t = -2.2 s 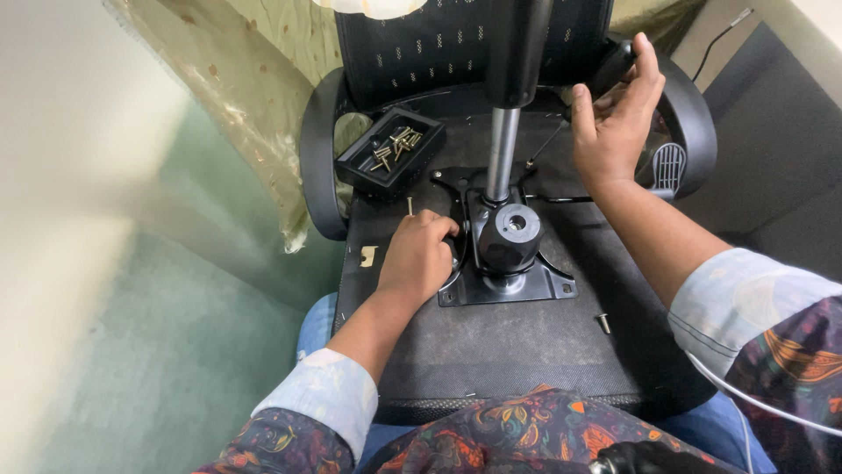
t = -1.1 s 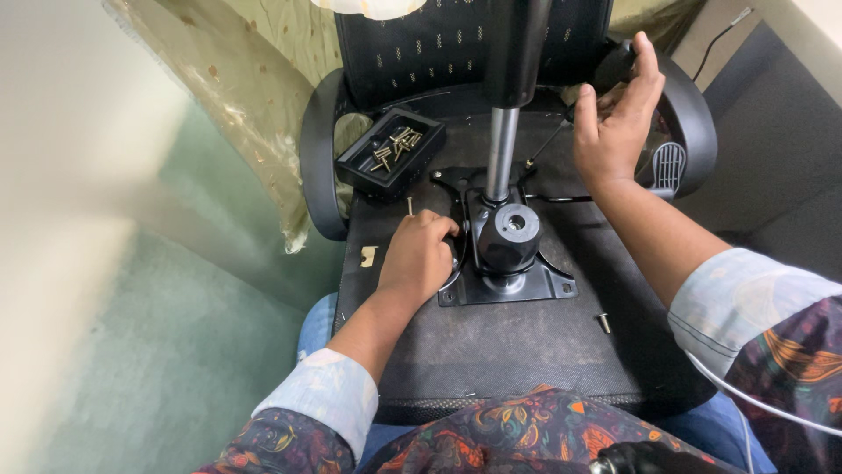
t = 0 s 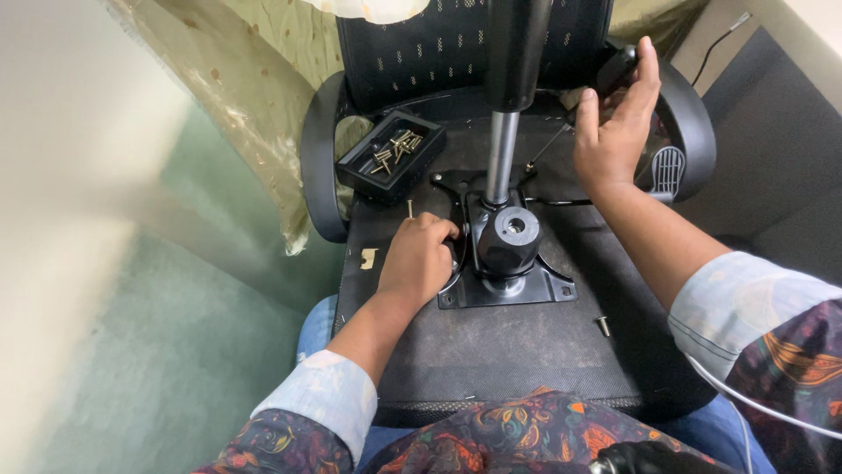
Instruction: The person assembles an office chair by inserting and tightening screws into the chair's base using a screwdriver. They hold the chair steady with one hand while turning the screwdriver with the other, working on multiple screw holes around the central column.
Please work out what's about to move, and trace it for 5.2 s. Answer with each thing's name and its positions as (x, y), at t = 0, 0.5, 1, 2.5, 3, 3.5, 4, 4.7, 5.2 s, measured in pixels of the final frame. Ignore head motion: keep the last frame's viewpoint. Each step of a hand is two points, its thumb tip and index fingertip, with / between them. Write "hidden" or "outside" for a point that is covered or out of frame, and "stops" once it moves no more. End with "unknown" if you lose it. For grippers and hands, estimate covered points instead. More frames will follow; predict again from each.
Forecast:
left hand: (436, 246)/(455, 236) (438, 243)/(454, 228) (445, 243)/(454, 202) stops

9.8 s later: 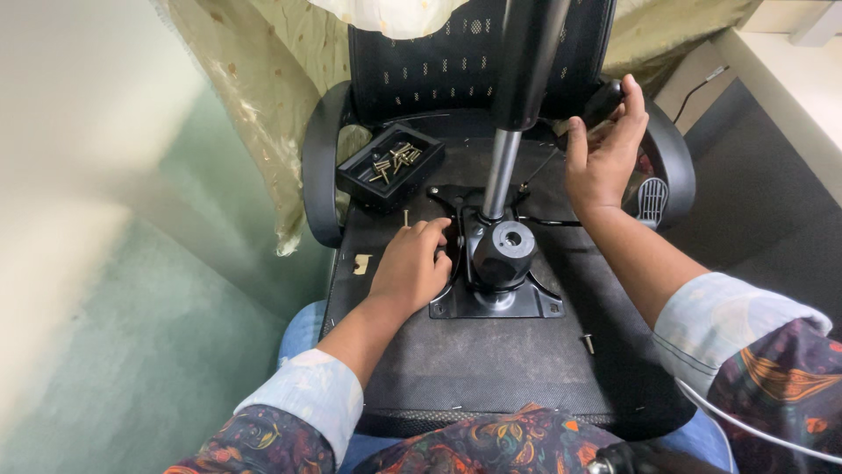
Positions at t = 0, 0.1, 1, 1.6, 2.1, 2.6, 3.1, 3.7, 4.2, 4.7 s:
right hand: (577, 122)/(633, 85) (582, 126)/(638, 86) (580, 125)/(637, 86) (573, 124)/(636, 82) (584, 128)/(640, 82) (588, 130)/(642, 84) (591, 128)/(642, 88) (596, 120)/(642, 84) (595, 127)/(645, 81) (590, 128)/(641, 84)

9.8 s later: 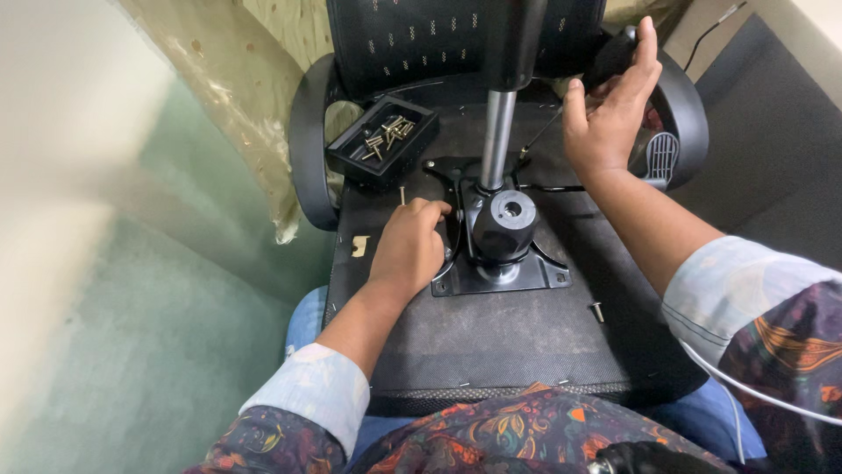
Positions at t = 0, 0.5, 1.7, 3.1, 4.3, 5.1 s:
right hand: (584, 97)/(653, 30) (583, 79)/(652, 31) (585, 88)/(652, 30) (579, 86)/(643, 35) (584, 81)/(645, 41) (574, 81)/(642, 39)

